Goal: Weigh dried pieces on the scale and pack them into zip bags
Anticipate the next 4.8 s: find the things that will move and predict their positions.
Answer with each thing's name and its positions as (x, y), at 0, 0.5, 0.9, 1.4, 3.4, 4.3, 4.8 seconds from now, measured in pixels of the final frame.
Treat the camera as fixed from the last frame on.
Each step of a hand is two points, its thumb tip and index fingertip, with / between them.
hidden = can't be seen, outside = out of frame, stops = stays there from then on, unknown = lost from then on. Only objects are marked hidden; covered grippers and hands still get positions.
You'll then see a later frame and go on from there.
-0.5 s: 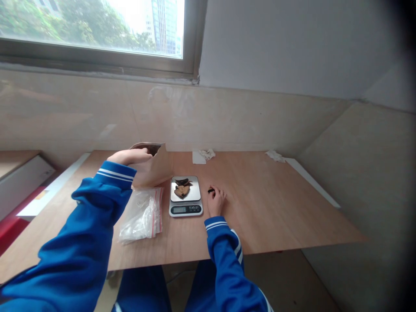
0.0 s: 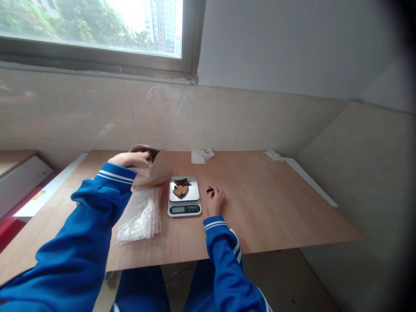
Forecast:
pale curled dried piece: hidden hidden (188, 182) (199, 191) (211, 185) stops
pale tan dried piece: hidden hidden hidden hidden hidden (150, 144) (192, 193)

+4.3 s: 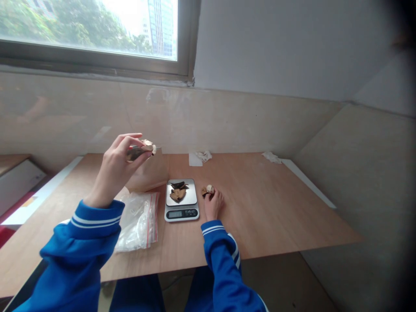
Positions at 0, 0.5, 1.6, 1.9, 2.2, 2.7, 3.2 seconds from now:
pale tan dried piece: (144, 148) (190, 197) stops
left hand: (152, 156)/(148, 151) (194, 189)/(187, 193) (190, 194)/(185, 198) (184, 189)/(179, 198) (155, 191)/(155, 202) (149, 223)/(149, 213) (148, 222)/(147, 214)

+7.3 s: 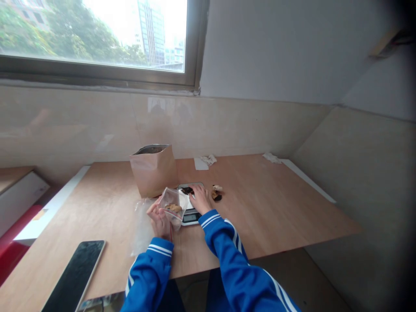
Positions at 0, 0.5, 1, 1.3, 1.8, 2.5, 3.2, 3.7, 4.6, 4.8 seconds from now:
clear zip bag with red seal: (171, 207) (170, 208) (169, 209) (172, 203) (186, 209) (194, 219) stops
dark dried piece: (188, 191) (179, 190) (167, 202) (168, 199) hidden hidden hidden hidden hidden hidden
right hand: (191, 194)/(189, 187) (182, 188)/(179, 188) (181, 195)/(177, 194) (177, 219)/(187, 194) (203, 198)/(196, 201) (215, 206)/(208, 205) (217, 207)/(212, 210) (215, 209)/(210, 203) (216, 210)/(212, 208) (216, 210)/(211, 208)

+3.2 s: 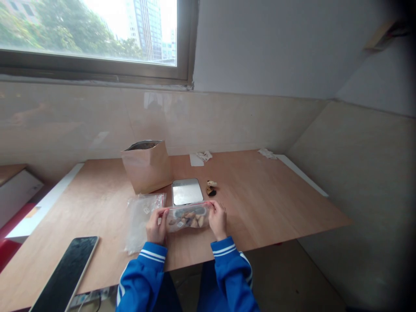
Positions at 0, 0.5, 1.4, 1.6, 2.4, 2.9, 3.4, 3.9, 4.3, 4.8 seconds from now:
right hand: (210, 202)/(205, 205) (208, 204)/(203, 199) (209, 205)/(205, 204) (209, 205)/(205, 204) (208, 205)/(204, 205) (202, 207)/(201, 206) (202, 207)/(202, 207) (199, 209)/(196, 207) (199, 209)/(197, 210) (198, 210)/(196, 212)

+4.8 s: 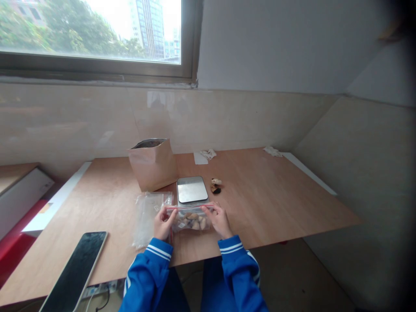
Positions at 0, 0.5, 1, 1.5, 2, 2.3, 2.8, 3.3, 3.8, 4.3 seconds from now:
clear zip bag with red seal: (191, 218) (190, 219) (190, 220) (188, 221) (187, 221) (187, 221) (186, 221) (186, 221) stops
left hand: (177, 211)/(176, 210) (180, 212)/(179, 210) (180, 212)/(179, 211) (182, 215)/(181, 214) (181, 213)/(179, 214) (183, 216)/(182, 215) (183, 215)/(182, 215) (183, 217)/(183, 214) (184, 216)/(182, 216) (183, 217)/(182, 218)
right hand: (203, 207)/(201, 208) (199, 211)/(198, 209) (199, 209)/(200, 211) (195, 214)/(194, 210) (193, 213)/(194, 214) (193, 213)/(192, 214) (190, 213)/(190, 212) (189, 216)/(187, 216) (185, 214)/(184, 214) (187, 215)/(185, 219)

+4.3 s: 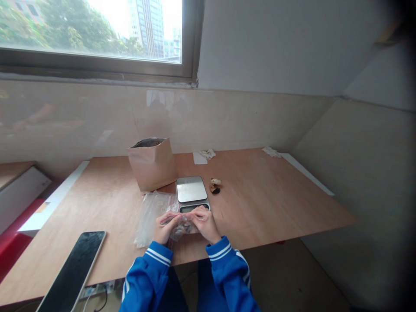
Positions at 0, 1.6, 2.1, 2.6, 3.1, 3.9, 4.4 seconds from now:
clear zip bag with red seal: (185, 224) (190, 228) (240, 198) (248, 199) stops
black and tan dried piece: (214, 189) (214, 189) (214, 189) (214, 189) (214, 189) (200, 190) (198, 193)
pale curled dried piece: (215, 182) (215, 182) (215, 182) (214, 181) (192, 183) stops
left hand: (182, 217)/(182, 218) (166, 211)/(183, 219) (164, 209)/(183, 219) (164, 209)/(183, 220) (165, 209)/(183, 221) (163, 208)/(171, 211) (168, 213)/(174, 214)
right hand: (187, 215)/(185, 219) (206, 210)/(199, 226) (252, 182)/(255, 183) (215, 180)/(213, 177) (192, 180)/(190, 178) (197, 191)/(199, 187) (222, 189)/(218, 189)

